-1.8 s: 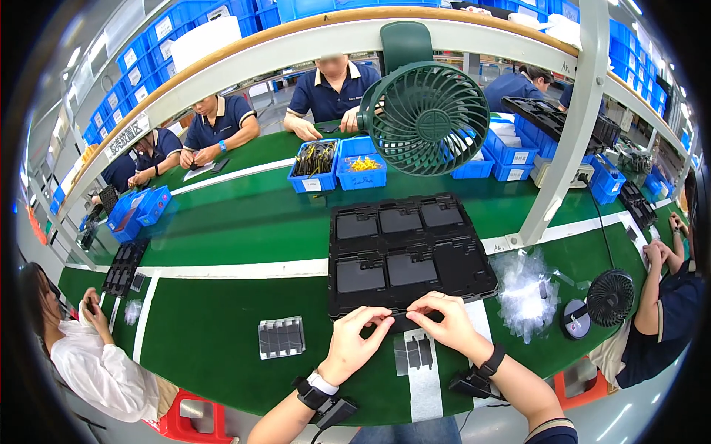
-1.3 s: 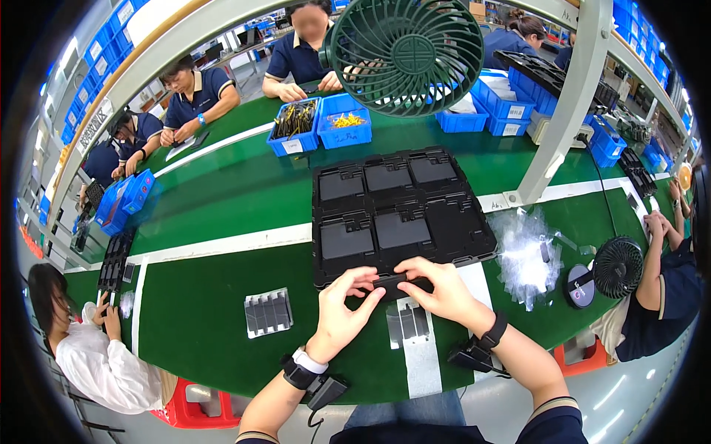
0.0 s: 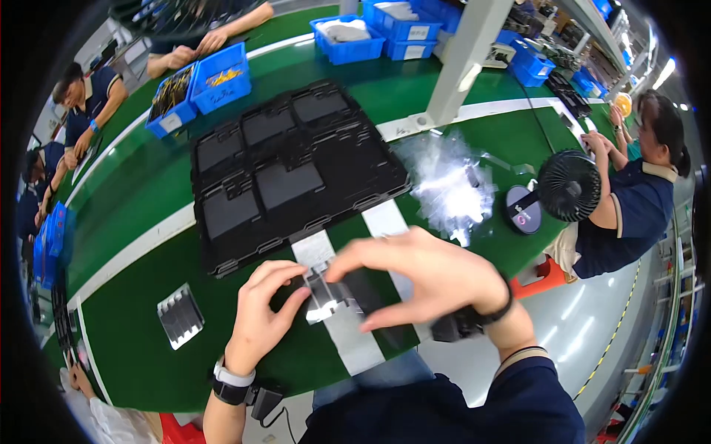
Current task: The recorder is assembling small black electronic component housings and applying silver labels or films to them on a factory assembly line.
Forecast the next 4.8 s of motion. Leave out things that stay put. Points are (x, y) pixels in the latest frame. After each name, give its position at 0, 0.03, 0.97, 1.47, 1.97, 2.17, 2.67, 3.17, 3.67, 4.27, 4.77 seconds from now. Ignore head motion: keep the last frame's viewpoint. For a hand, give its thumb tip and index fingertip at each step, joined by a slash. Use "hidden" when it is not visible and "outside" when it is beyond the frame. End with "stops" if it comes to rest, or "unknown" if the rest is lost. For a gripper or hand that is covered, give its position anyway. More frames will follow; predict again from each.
black L-shaped battery: (372, 294) (376, 301) (390, 314) (389, 315) (388, 314) (388, 313) (297, 266) (297, 277) (312, 293) (304, 278) (306, 279)
clear film sheet with black stickers: (322, 292) (317, 293) (341, 320) (340, 320) (340, 320) (338, 320) (276, 234) (276, 229) (291, 237) (295, 230) (305, 234)
left hand: (304, 293)/(301, 273) (308, 296)/(304, 275) (338, 331)/(330, 305) unknown
right hand: (360, 315)/(326, 266) (376, 319)/(341, 275) (405, 351)/(371, 316) (406, 353)/(373, 319) (405, 353)/(371, 318) (404, 351)/(370, 316) (311, 261)/(319, 222) (321, 259)/(310, 240) (321, 260)/(319, 258) (315, 282)/(306, 269) (318, 280)/(308, 266)

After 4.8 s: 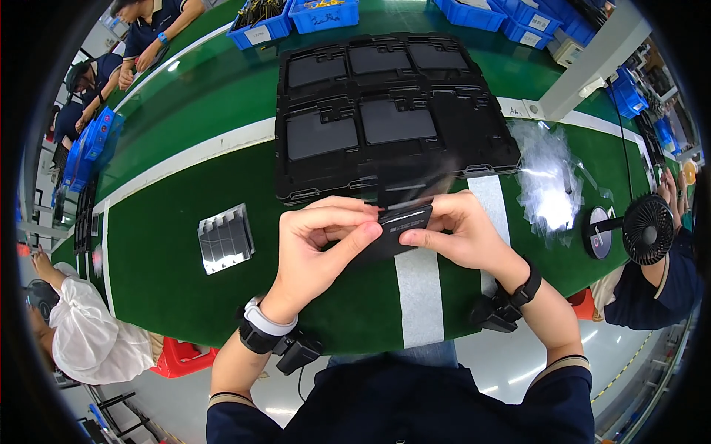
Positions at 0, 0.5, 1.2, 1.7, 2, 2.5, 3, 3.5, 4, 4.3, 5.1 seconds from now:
black L-shaped battery: (394, 232) (393, 227) (367, 208) (379, 230) (380, 233) (380, 240) (378, 248) (413, 215) (409, 233) (404, 206) (468, 119)
clear film sheet with black stickers: (411, 183) (409, 171) (404, 162) stops
left hand: (374, 231)/(376, 214) (377, 216)/(373, 203) (344, 199)/(345, 198) (362, 215)/(359, 217) (363, 220)/(361, 222) (367, 226)/(360, 225) (369, 227)/(364, 232) (359, 207)/(377, 207) (378, 237)/(383, 187) (367, 221)/(359, 175) (389, 243)/(393, 190)
right hand: (405, 237)/(397, 219) (401, 234)/(390, 215) (428, 184)/(415, 196) (418, 228)/(405, 193) (413, 233)/(399, 204) (412, 224)/(400, 229) (415, 250)/(424, 252) (419, 215)/(413, 203) (410, 232)/(401, 194) (420, 219)/(414, 162) (468, 147)/(474, 130)

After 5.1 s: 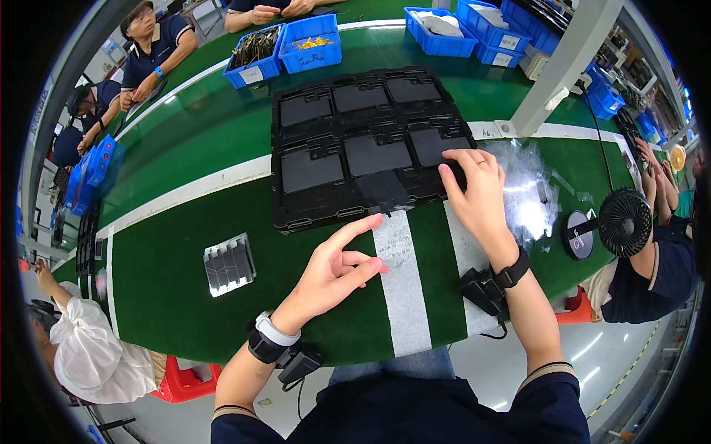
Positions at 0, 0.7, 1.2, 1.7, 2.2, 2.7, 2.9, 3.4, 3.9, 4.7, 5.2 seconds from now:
black L-shaped battery: (377, 154) (377, 154) (377, 154) (377, 154) (377, 154) (377, 154) (377, 154) (377, 154) (378, 151) (365, 235) (366, 233)
clear film sheet with black stickers: (383, 192) (382, 234) (384, 250) (381, 247) (382, 253) (386, 264) (387, 287) stops
left hand: (375, 262)/(377, 216) (375, 263)/(367, 258) (364, 255)/(355, 240) (367, 247)/(365, 229) (370, 251)/(370, 240) (381, 264)/(379, 257) (379, 287)/(384, 266) (381, 288)/(383, 269) (383, 289)/(388, 272) (357, 238)/(351, 224) (350, 231)/(347, 221)
right hand: (444, 171)/(449, 155) (410, 238)/(381, 220) (403, 252)/(403, 244) (398, 239)/(383, 223) (393, 242)/(383, 229) (396, 247)/(395, 247) (481, 171)/(475, 172) (434, 163)/(435, 137) (394, 168)/(403, 141) (382, 235)/(381, 219) (378, 225)/(384, 220)

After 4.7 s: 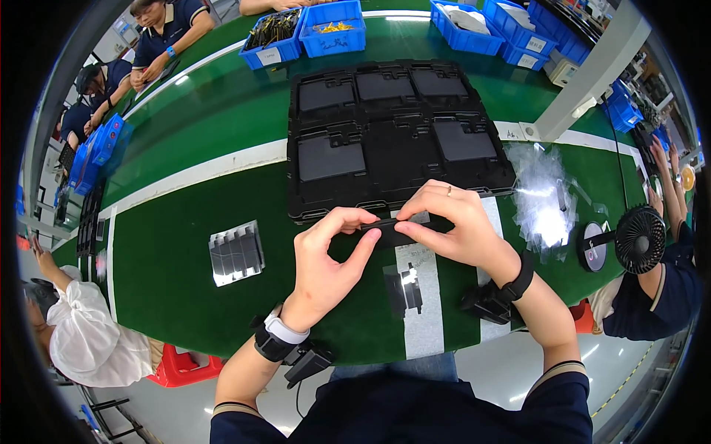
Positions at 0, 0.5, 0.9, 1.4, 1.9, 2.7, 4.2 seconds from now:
black L-shaped battery: (387, 232) (388, 229) (389, 232) (410, 238) (431, 270) (449, 307) (393, 222)
clear film sheet with black stickers: (403, 290) (403, 290) (403, 290) (403, 290) (403, 290) (408, 299) (391, 203)
left hand: (375, 233)/(370, 218) (368, 226)/(366, 215) (367, 228)/(367, 219) (378, 236)/(386, 233) (403, 262)/(405, 255) (404, 302)/(407, 279) (381, 232)/(378, 211)
right hand: (402, 232)/(403, 215) (399, 221)/(405, 216) (398, 225)/(399, 212) (420, 222)/(404, 196) (438, 277)/(421, 225) (452, 350)/(437, 312) (409, 247)/(413, 183)

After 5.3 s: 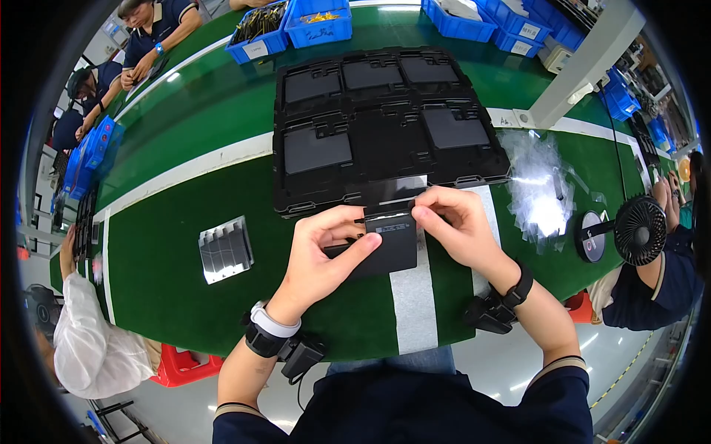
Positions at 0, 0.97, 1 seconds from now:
black L-shaped battery: (383, 246) (416, 280) (412, 276)
left hand: (373, 240)/(369, 217) (365, 226)/(373, 219) (364, 225)/(374, 218)
right hand: (414, 211)/(410, 214) (425, 262)/(399, 248) (421, 254)/(397, 240)

